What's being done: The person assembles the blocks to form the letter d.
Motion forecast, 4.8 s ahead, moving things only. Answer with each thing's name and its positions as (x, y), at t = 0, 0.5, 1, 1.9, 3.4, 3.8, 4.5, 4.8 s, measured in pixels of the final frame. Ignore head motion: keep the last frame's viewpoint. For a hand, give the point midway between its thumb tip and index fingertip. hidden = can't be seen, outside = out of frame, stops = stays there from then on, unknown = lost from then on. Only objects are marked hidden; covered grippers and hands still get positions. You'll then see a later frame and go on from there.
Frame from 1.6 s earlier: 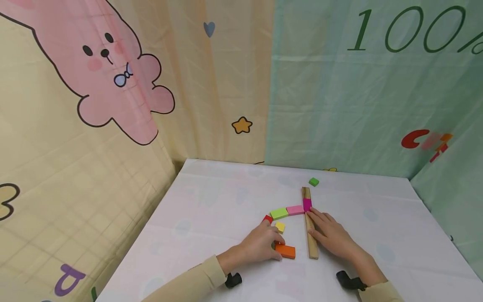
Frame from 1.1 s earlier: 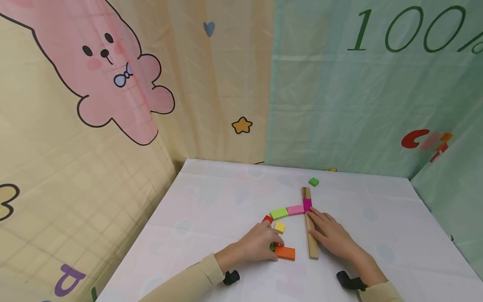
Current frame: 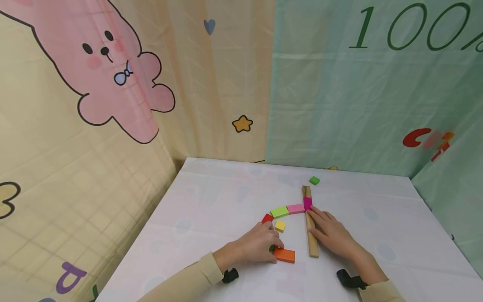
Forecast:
left hand: (281, 259) (281, 259) (283, 257) (279, 233) unknown
right hand: (307, 221) (307, 221) (307, 221) (305, 220) (277, 228) (277, 229) (279, 228) (282, 228)

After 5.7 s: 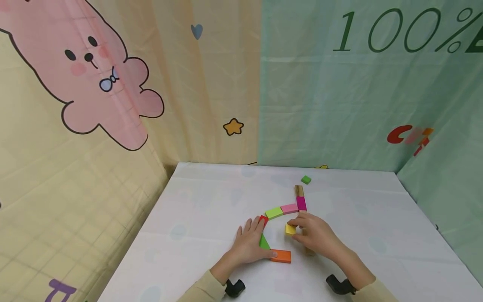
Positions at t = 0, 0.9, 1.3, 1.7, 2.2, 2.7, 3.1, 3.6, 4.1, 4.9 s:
yellow square block: (291, 229) (298, 243) (298, 252) (298, 255) stops
right hand: (288, 234) (296, 248) (296, 256) (296, 261) (293, 263) (293, 264) (292, 263) (292, 264) (298, 241) (307, 210)

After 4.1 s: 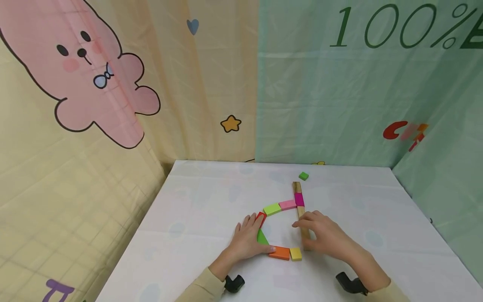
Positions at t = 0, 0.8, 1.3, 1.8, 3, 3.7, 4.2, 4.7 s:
right hand: (297, 237) (305, 207) (309, 192) (309, 180) (304, 177) (305, 179) stops

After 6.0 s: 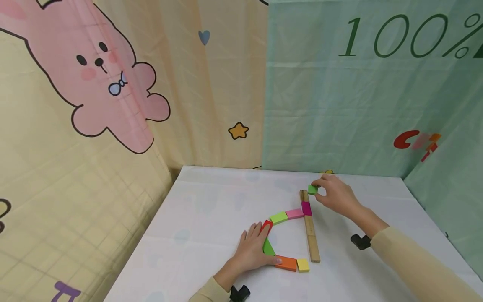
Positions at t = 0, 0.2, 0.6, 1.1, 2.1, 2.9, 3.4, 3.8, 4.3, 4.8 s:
green square block: (312, 190) (312, 194) (314, 204) (316, 223) (315, 253) (316, 263) (315, 265) stops
right hand: (314, 192) (314, 197) (315, 208) (316, 228) (315, 258) (315, 268) (314, 270) (311, 270) (308, 271) unknown

